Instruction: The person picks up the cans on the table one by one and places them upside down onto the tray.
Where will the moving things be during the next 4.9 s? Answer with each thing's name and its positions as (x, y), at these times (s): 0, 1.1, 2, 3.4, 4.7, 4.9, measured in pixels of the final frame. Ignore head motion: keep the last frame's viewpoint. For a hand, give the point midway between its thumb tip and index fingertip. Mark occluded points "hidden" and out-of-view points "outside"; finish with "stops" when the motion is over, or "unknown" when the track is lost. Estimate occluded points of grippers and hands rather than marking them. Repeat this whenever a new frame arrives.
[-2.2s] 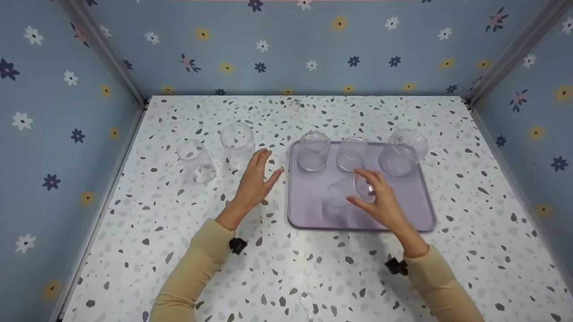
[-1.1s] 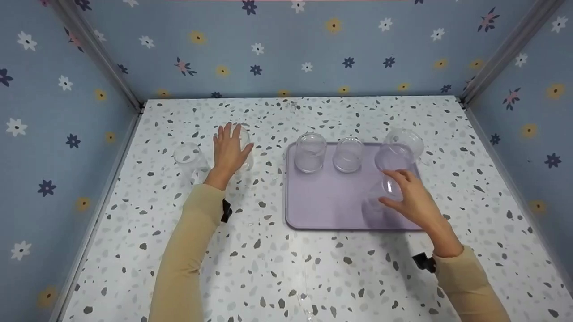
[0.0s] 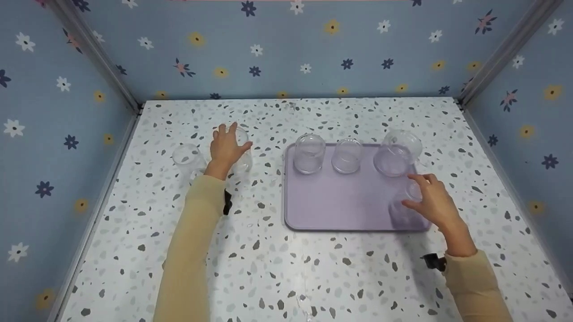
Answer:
wide clear plastic can: (235, 149) hidden (236, 150) (255, 167) (291, 182) (298, 182)
right hand: (399, 185) (404, 187) (403, 184) (372, 168) (330, 183) (327, 183)

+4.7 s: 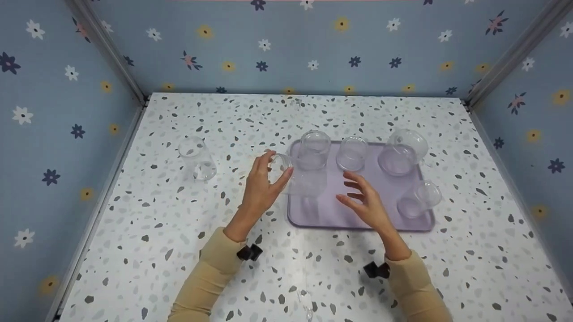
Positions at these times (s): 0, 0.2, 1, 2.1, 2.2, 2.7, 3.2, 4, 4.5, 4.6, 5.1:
wide clear plastic can: (296, 177) (303, 178) (318, 184) (319, 187) (319, 188) (330, 189) (345, 191) (363, 195) stops
left hand: (277, 155) (279, 157) (285, 167) (283, 169) (280, 169) (263, 167) (241, 158) (216, 141) (207, 138) (205, 138) (197, 139)
right hand: (335, 180) (332, 180) (329, 179) (333, 179) (334, 178) (336, 180) (340, 181) (355, 182) stops

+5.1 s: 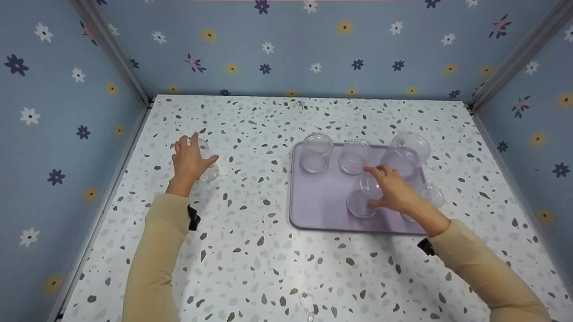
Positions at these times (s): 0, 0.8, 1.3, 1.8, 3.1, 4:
tall clear plastic can: (201, 160) (199, 158) (203, 162) (214, 166) (263, 168) (295, 178)
left hand: (201, 140) (199, 142) (199, 144) (207, 145) (246, 150) (268, 160)
right hand: (359, 182) (359, 182) (362, 180) (359, 175) (351, 167) (329, 172)

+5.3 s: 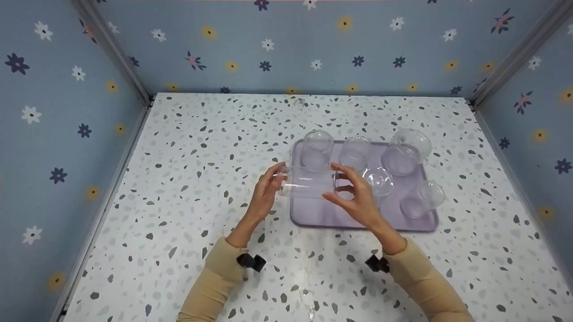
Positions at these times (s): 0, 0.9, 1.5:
tall clear plastic can: (311, 182) (326, 190) (325, 190)
left hand: (276, 166) (262, 170) (253, 156)

